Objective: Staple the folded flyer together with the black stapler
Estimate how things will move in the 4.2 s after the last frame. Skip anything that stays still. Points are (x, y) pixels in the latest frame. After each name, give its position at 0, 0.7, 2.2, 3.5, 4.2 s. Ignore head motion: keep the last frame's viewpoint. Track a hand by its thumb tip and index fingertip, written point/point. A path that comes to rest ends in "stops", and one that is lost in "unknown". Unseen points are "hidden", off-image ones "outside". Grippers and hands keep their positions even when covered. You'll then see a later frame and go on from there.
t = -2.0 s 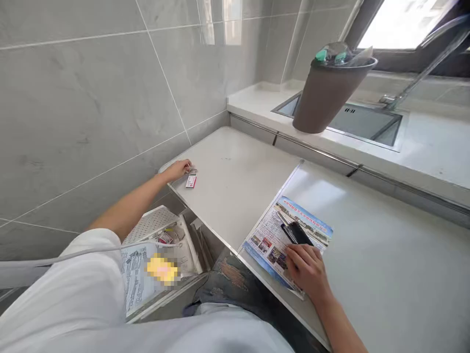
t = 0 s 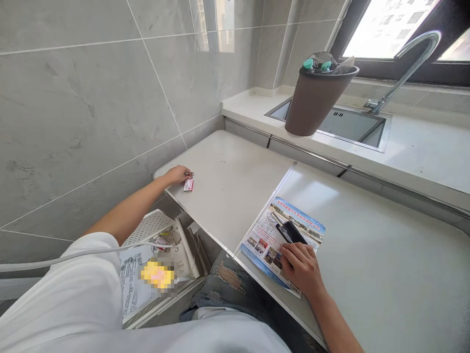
left hand: (191, 178)/(190, 179) (188, 179)/(190, 178) (188, 176)/(190, 177) (189, 174)/(189, 175) (192, 169)/(187, 173)

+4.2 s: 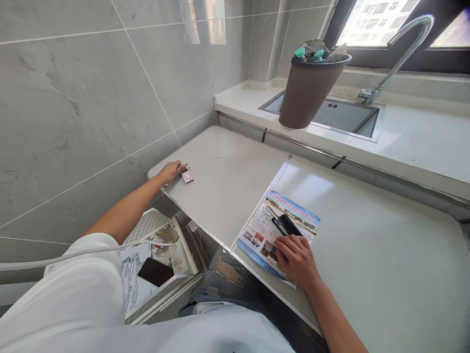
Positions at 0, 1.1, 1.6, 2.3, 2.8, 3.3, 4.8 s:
black stapler: (286, 227) (286, 227) (286, 227) (290, 226) (312, 239) (315, 235) (330, 228)
silver staple strips: hidden hidden hidden (246, 247) hidden hidden (289, 186)
left hand: (186, 167)/(182, 171) (182, 163)/(178, 168) (70, 176)/(92, 190) (252, 242)/(255, 249) (294, 188)/(292, 192) (290, 186)/(291, 188) (312, 220)/(313, 219)
right hand: (278, 244)/(274, 246) (279, 245)/(275, 248) (283, 245)/(276, 245) (292, 234)/(290, 224) (313, 243)/(311, 237) (316, 240)/(315, 236) (330, 236)/(329, 228)

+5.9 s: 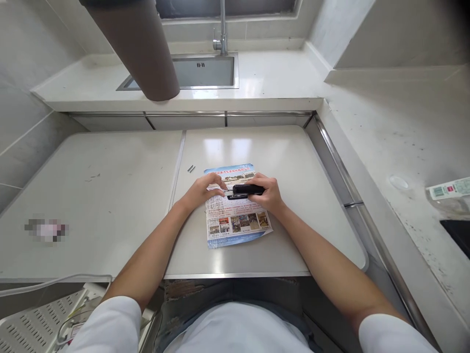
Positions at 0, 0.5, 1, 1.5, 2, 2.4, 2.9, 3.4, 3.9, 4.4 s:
black stapler: (247, 191) (247, 184) (241, 193) (242, 192) (243, 191) (243, 192) (243, 192) (243, 189) (240, 182) (241, 182)
left hand: (226, 193)/(223, 189) (223, 188)/(225, 185) (221, 184)/(229, 180) (221, 184)/(228, 178) (227, 200)/(227, 193) (228, 201)/(227, 194) (229, 201)/(227, 194) (228, 190)/(226, 186) (223, 179)/(229, 180) (220, 174)/(227, 176)
right hand: (251, 195)/(242, 187) (251, 190)/(245, 182) (245, 198)/(239, 191) (251, 182)/(246, 179) (262, 194)/(255, 188) (259, 194)/(255, 188) (260, 192)/(254, 185) (242, 194)/(239, 186) (249, 186)/(236, 185) (249, 185)/(236, 185)

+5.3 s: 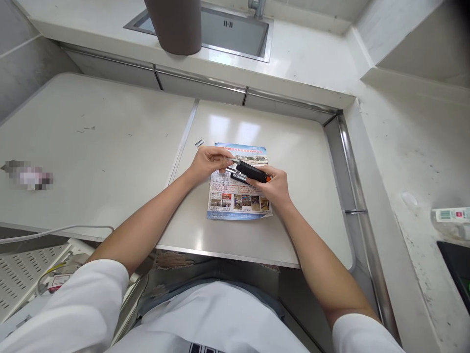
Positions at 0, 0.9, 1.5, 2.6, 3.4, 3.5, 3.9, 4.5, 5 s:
silver staple strips: hidden hidden (282, 161) (281, 148) stops
left hand: (234, 164)/(233, 159) (245, 181)/(241, 174) (207, 147)/(212, 142) (208, 149)/(212, 149) (234, 170)/(237, 168) (234, 172)/(237, 170) (232, 173)/(235, 170) (235, 174)/(236, 173) (236, 175)/(237, 173)
right hand: (246, 179)/(249, 170) (246, 183)/(240, 183) (286, 163)/(283, 163) (266, 164)/(264, 161) (245, 179)/(246, 170) stops

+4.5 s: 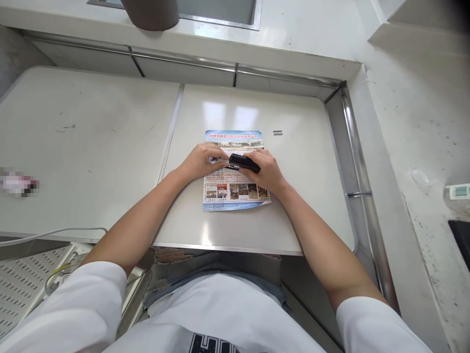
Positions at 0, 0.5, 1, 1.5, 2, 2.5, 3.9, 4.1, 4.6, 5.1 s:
black stapler: (244, 163) (245, 163) (247, 162) (250, 159) (252, 166) (247, 174) (276, 151) (270, 155) (265, 158) (262, 159)
folded colorful flyer: (235, 173) (235, 173) (235, 173) (235, 173) (235, 173) (235, 173) (219, 189) (221, 188) (221, 191) (218, 195)
left hand: (228, 164)/(229, 162) (229, 165)/(229, 163) (227, 162)/(228, 160) (228, 162)/(231, 160) (230, 170)/(227, 164) (235, 180)/(232, 169) (232, 174)/(238, 153) (231, 172)/(237, 150) (233, 175)/(241, 158) (233, 185)/(251, 174)
right hand: (240, 168)/(240, 160) (241, 169)/(241, 161) (243, 166)/(244, 159) (246, 165)/(246, 157) (250, 172)/(250, 167) (234, 180)/(242, 174) (273, 153)/(270, 142) (266, 157)/(262, 148) (257, 162)/(251, 152) (252, 160)/(249, 152)

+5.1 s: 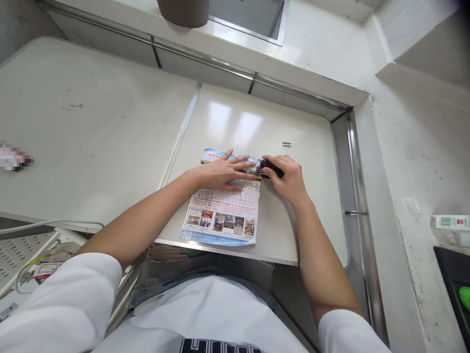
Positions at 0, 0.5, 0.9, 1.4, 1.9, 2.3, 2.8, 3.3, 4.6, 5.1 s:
black stapler: (272, 168) (264, 168) (261, 165) (263, 165) (260, 166) (267, 168) (279, 162) (243, 171) (279, 190) (279, 190)
folded colorful flyer: (224, 197) (226, 199) (224, 199) (224, 200) (226, 200) (226, 198) (227, 196) (273, 197) stops
left hand: (239, 189)/(259, 181) (241, 191)/(259, 181) (241, 191)/(258, 181) (241, 191)/(258, 180) (241, 191)/(257, 181) (241, 191)/(256, 180) (241, 185)/(252, 172) (202, 133)/(193, 142) (185, 115)/(172, 131) (183, 117)/(170, 131)
right hand: (263, 167)/(260, 159) (259, 167)/(254, 159) (259, 167)/(254, 159) (260, 165)/(255, 157) (257, 167)/(252, 161) (256, 167)/(251, 161) (277, 167)/(276, 160) (239, 179)/(242, 171) (317, 152)/(323, 167) (281, 157)/(280, 148)

